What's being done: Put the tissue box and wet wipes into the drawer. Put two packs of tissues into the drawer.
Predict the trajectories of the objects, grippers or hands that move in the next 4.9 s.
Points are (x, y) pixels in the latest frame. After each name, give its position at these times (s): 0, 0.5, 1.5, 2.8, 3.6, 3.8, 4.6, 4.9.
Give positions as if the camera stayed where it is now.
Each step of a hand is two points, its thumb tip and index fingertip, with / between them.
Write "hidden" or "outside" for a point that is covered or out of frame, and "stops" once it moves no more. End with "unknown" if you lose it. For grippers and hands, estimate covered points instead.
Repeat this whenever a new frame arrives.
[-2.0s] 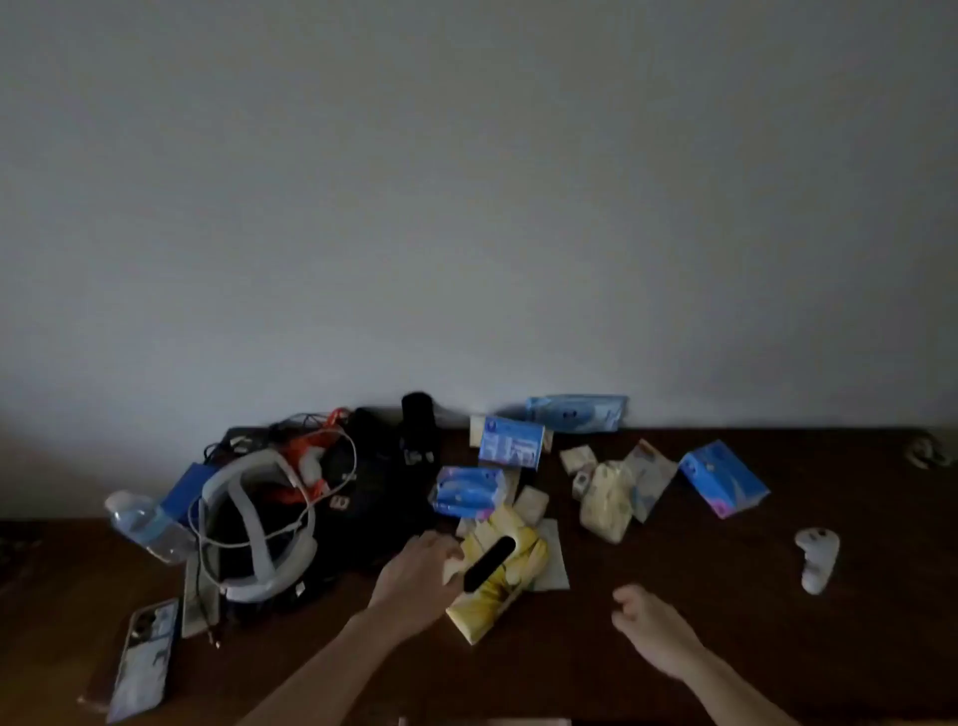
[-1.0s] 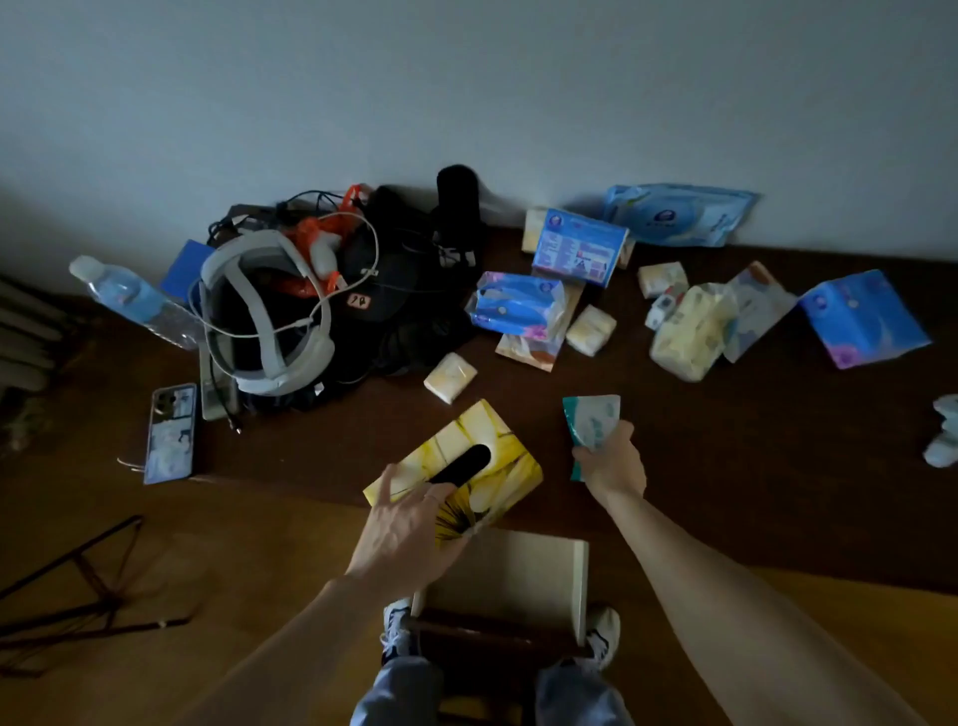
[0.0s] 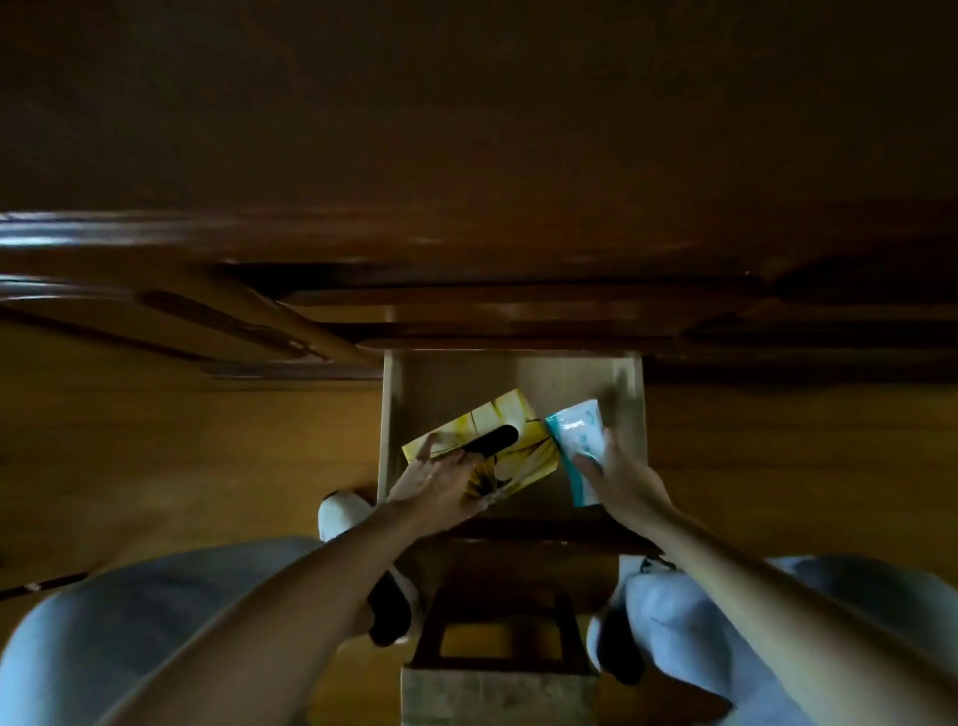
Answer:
yellow tissue box: (482, 448) (465, 487) (442, 502) hidden hidden hidden hidden hidden
teal and white wet wipes pack: (579, 446) (572, 443) (429, 435) (434, 475) stops
left hand: (487, 499)/(482, 450) (469, 502)/(463, 495) (384, 466)/(363, 430) (293, 222)/(311, 191) outside outside outside (137, 130)/(67, 101)
right hand: (575, 449)/(592, 436) (571, 439)/(584, 416) (452, 421)/(449, 415) (734, 139)/(722, 74) outside outside outside outside/(534, 10)

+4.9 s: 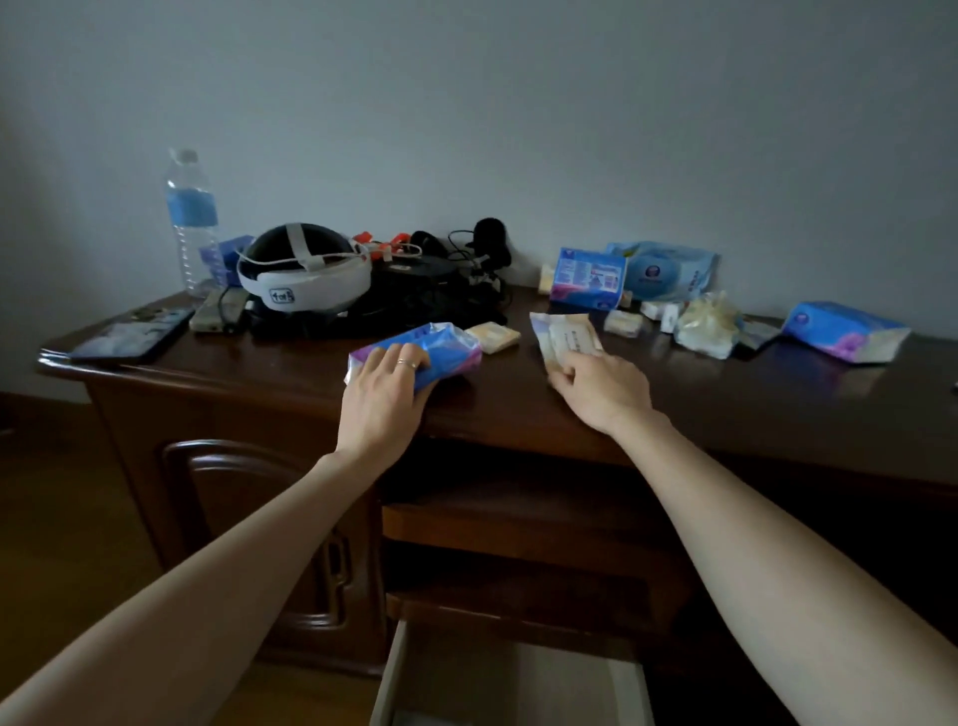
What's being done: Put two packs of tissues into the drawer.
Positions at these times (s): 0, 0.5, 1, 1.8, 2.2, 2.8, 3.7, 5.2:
teal and white wet wipes pack: outside outside outside outside outside outside (486, 670) outside
blue soft tissue pack: (419, 353) (517, 633) (428, 684) outside outside outside outside outside
beige flat wet wipes pack: (569, 344) (628, 561) outside outside outside outside (418, 707) hidden
left hand: (430, 383)/(418, 370) (492, 634)/(474, 619) (413, 705)/(397, 694) outside outside outside (407, 700)/(405, 682) outside
right hand: (547, 370)/(568, 382) (657, 644)/(642, 629) outside outside outside outside (494, 697)/(491, 697) outside/(437, 725)

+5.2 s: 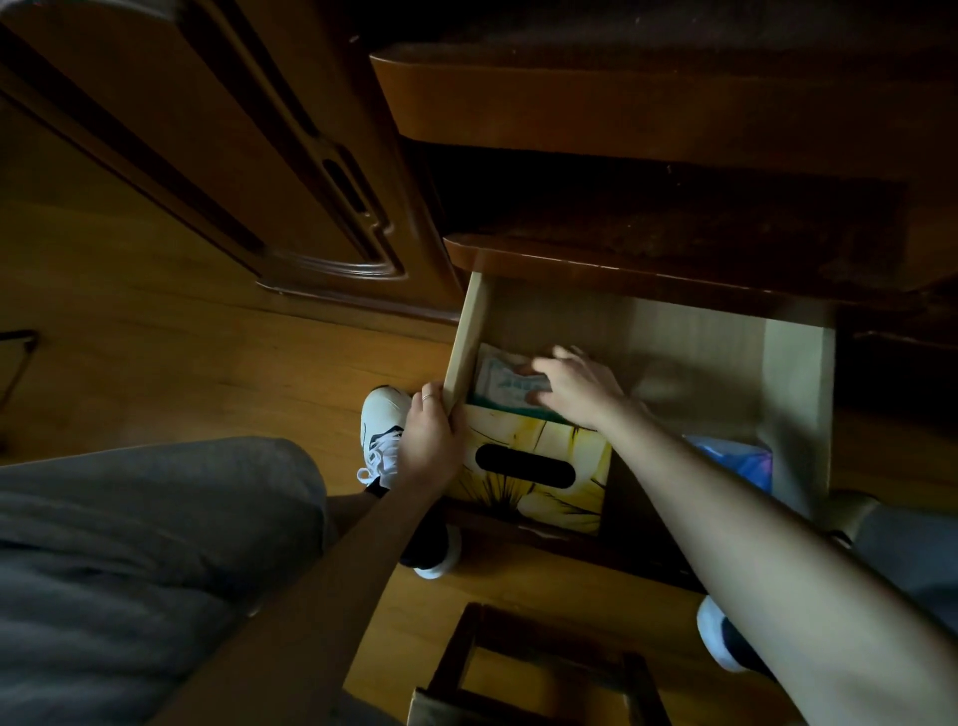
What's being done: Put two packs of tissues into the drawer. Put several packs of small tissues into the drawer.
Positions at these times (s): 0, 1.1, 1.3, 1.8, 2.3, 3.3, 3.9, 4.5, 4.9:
small cream pocket tissue pack: hidden hidden hidden hidden hidden hidden hidden (542, 447) (547, 426)
small cream pocket tissue pack: hidden hidden hidden hidden hidden hidden hidden (706, 325) (557, 415)
small beige pocket tissue pack: hidden hidden hidden hidden hidden hidden hidden (662, 480) (575, 485)
small white patterned tissue pack: hidden hidden hidden hidden hidden hidden hidden (909, 464) (655, 472)

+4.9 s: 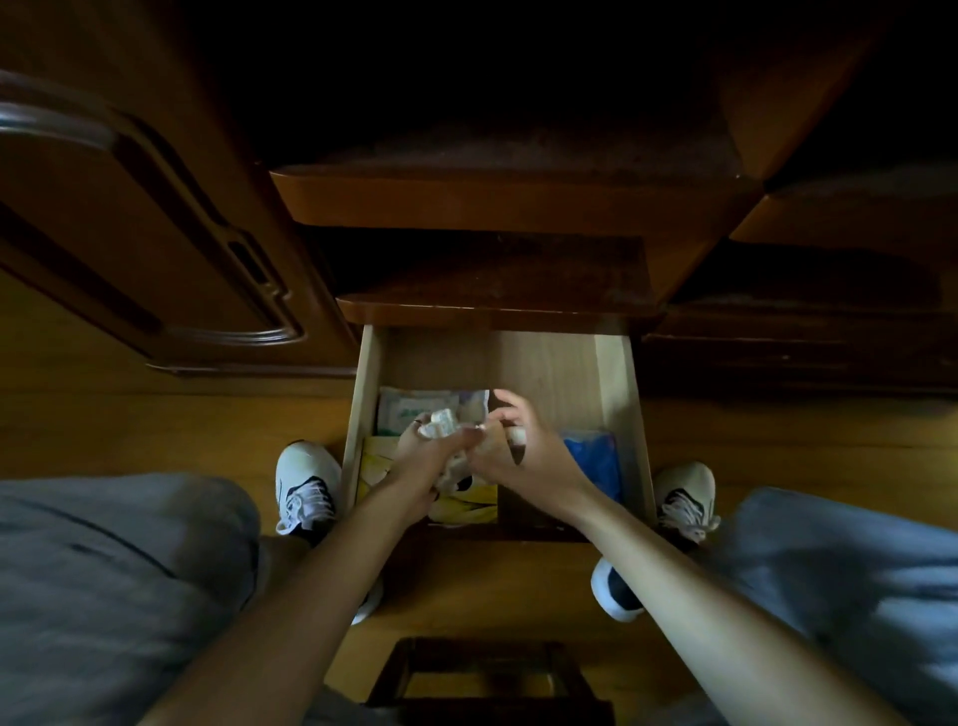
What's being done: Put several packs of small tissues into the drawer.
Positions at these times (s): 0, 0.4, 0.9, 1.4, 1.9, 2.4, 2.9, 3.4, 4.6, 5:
small cream pocket tissue pack: (437, 427) (403, 432) (417, 438) (448, 435) (453, 460) (456, 461) (456, 460) (510, 432) (522, 466) (522, 466)
small cream pocket tissue pack: (445, 419) hidden hidden hidden (464, 453) (466, 454) (466, 453) (519, 424) hidden hidden
small beige pocket tissue pack: (461, 461) (445, 470) (455, 468) (489, 469) (517, 497) (517, 497) (524, 506) stops
small white patterned tissue pack: (513, 436) (528, 473) (514, 479) (519, 497) hidden hidden hidden hidden hidden hidden
left hand: (485, 436)/(462, 426) (441, 438)/(420, 430) (448, 454)/(429, 433) (487, 443)/(461, 425) (466, 438)/(453, 424) (468, 441)/(455, 426) (470, 439)/(453, 424) (486, 410)/(502, 418) (456, 471)/(461, 436) (518, 200)/(547, 162)
right hand: (468, 445)/(496, 391) (526, 471)/(517, 429) (518, 486)/(513, 462) (497, 433)/(490, 424) (520, 485)/(518, 481) (518, 488)/(522, 469) (511, 477)/(517, 463) (509, 446)/(511, 405) (537, 440)/(528, 416) (712, 153)/(670, 142)

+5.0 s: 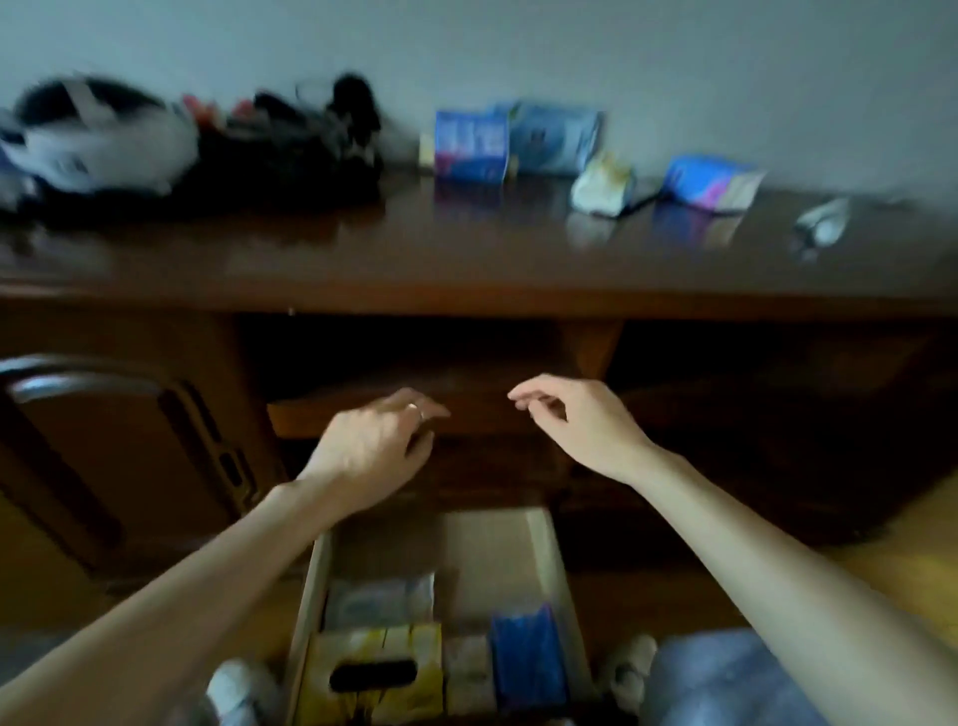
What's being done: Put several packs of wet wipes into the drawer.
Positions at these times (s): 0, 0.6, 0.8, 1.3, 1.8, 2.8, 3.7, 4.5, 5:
teal and white wet wipes pack: (367, 605) hidden hidden hidden hidden hidden (367, 564) (382, 549) (367, 594)
pale yellow and blue soft pack: (603, 187) (603, 187) (598, 180) (513, 205) (461, 244) (336, 593) (240, 613) (281, 601) (298, 619)
beige flat wet wipes pack: hidden (641, 178) (641, 178) (612, 192) (574, 236) (408, 566) (302, 587) (387, 588) (352, 598)
left hand: (429, 431)/(445, 409) (472, 235)/(473, 223) (501, 226)/(499, 193) (546, 223)/(528, 211) (533, 265)/(485, 251) (360, 557)/(347, 569) (273, 594)/(253, 593) (280, 581)/(260, 564) (301, 596)/(286, 585)
right hand: (533, 401)/(510, 396) (561, 229)/(576, 246) (579, 217)/(590, 180) (580, 210)/(590, 208) (537, 282)/(580, 279) (445, 599)/(431, 596) (389, 572)/(389, 567) (409, 545)/(407, 535) (389, 595)/(379, 577)

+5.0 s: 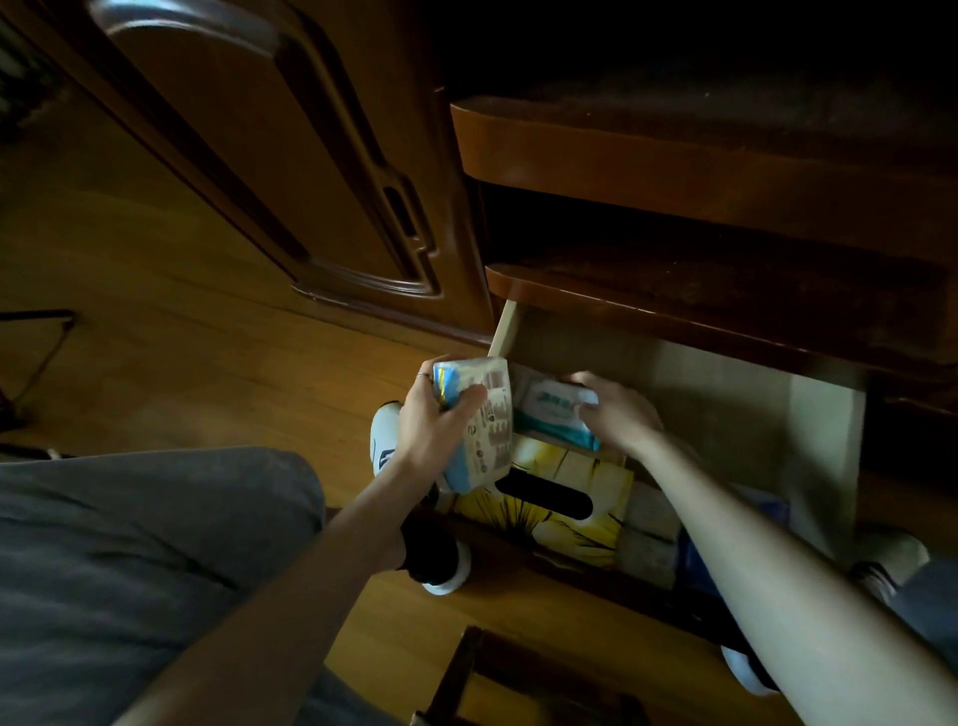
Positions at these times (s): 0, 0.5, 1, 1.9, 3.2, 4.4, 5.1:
pale yellow and blue soft pack: (473, 421) (462, 412) (465, 412) (467, 414) (464, 413) (754, 545) (735, 567)
beige flat wet wipes pack: (533, 389) (599, 414) (582, 396) (612, 394) (614, 435) stops
left hand: (479, 389)/(463, 369) (467, 380)/(449, 367) (471, 383)/(450, 370) (475, 382)/(453, 368) (471, 380)/(449, 369) (674, 449)/(662, 422) (574, 498)/(584, 442)
right hand: (577, 401)/(567, 375) (574, 412)/(628, 366) (585, 438)/(621, 415) (642, 381)/(652, 374) (559, 403)/(552, 400) (772, 521)/(758, 469) (715, 527)/(717, 456)

